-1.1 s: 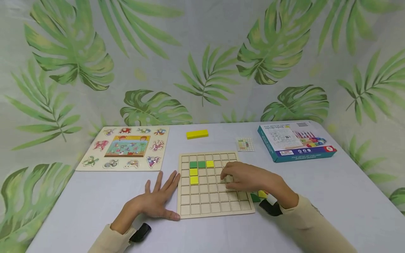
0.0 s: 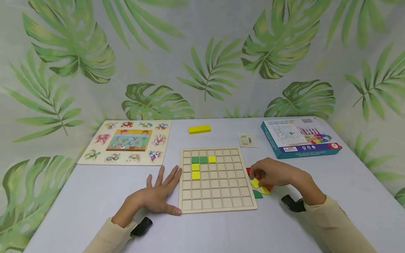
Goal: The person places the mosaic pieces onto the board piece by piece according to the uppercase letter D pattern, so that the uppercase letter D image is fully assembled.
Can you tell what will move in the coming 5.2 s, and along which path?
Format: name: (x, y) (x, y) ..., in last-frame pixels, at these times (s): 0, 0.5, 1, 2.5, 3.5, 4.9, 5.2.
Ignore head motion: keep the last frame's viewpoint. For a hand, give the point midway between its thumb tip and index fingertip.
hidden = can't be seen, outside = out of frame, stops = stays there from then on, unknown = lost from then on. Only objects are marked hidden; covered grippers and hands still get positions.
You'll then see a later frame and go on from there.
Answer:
yellow square tile: (255, 183) (256, 182) (256, 181) (196, 183) stops
right hand: (256, 182) (258, 182) (258, 180) (202, 179) (201, 188) (204, 184) (217, 176)

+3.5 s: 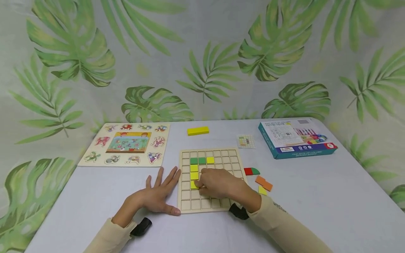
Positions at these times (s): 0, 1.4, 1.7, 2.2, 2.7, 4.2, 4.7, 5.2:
orange square tile: (261, 181) (261, 181) (261, 181) (261, 181) (261, 181) (259, 180) (257, 180) (250, 176)
right hand: (199, 188) (203, 184) (215, 176) (253, 178) (261, 182) (260, 183) (259, 181) (250, 177)

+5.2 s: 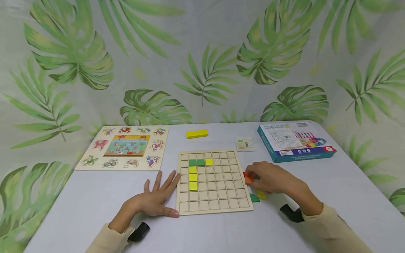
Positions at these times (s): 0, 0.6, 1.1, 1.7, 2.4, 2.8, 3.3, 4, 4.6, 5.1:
orange square tile: (249, 180) (230, 182) (214, 185) (196, 192) (193, 196) stops
right hand: (249, 181) (230, 182) (216, 186) (199, 192) (198, 198) (203, 200) (207, 196) (251, 188) (263, 192) (267, 189)

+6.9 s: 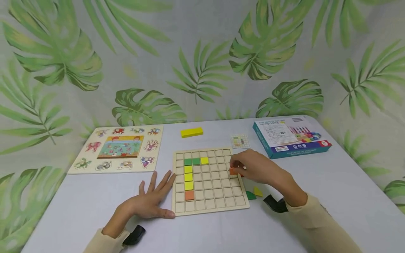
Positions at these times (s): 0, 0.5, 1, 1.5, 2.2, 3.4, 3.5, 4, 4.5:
orange square tile: (234, 171) (210, 178) (201, 188) (199, 193) stops
right hand: (234, 172) (210, 177) (204, 185) (202, 191) (207, 201) (214, 202) (221, 198) (252, 193) (258, 192)

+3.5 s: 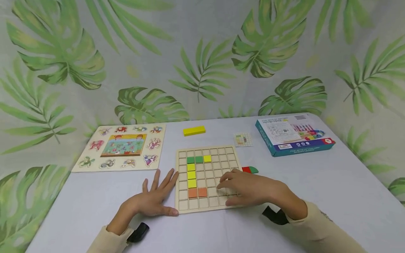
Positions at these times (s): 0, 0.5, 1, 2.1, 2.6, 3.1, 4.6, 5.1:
yellow quarter-circle tile: (261, 189) (261, 189) (261, 189) (252, 177) (228, 172) (211, 185) (211, 191) (212, 190)
right hand: (224, 196) (255, 191) (261, 190) (253, 175) (231, 170) (215, 182) (221, 194) (245, 190)

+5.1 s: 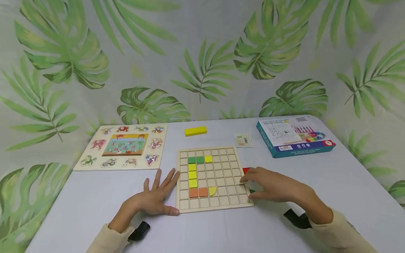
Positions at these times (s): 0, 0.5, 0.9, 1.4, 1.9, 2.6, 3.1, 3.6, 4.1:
green quarter-circle tile: (252, 192) (252, 192) (253, 193) (255, 193) (251, 185) (227, 173) (225, 168) (223, 171) (222, 173)
right hand: (246, 190) (254, 196) (254, 195) (256, 194) (251, 184) (231, 173) (223, 167) (223, 172) (221, 176)

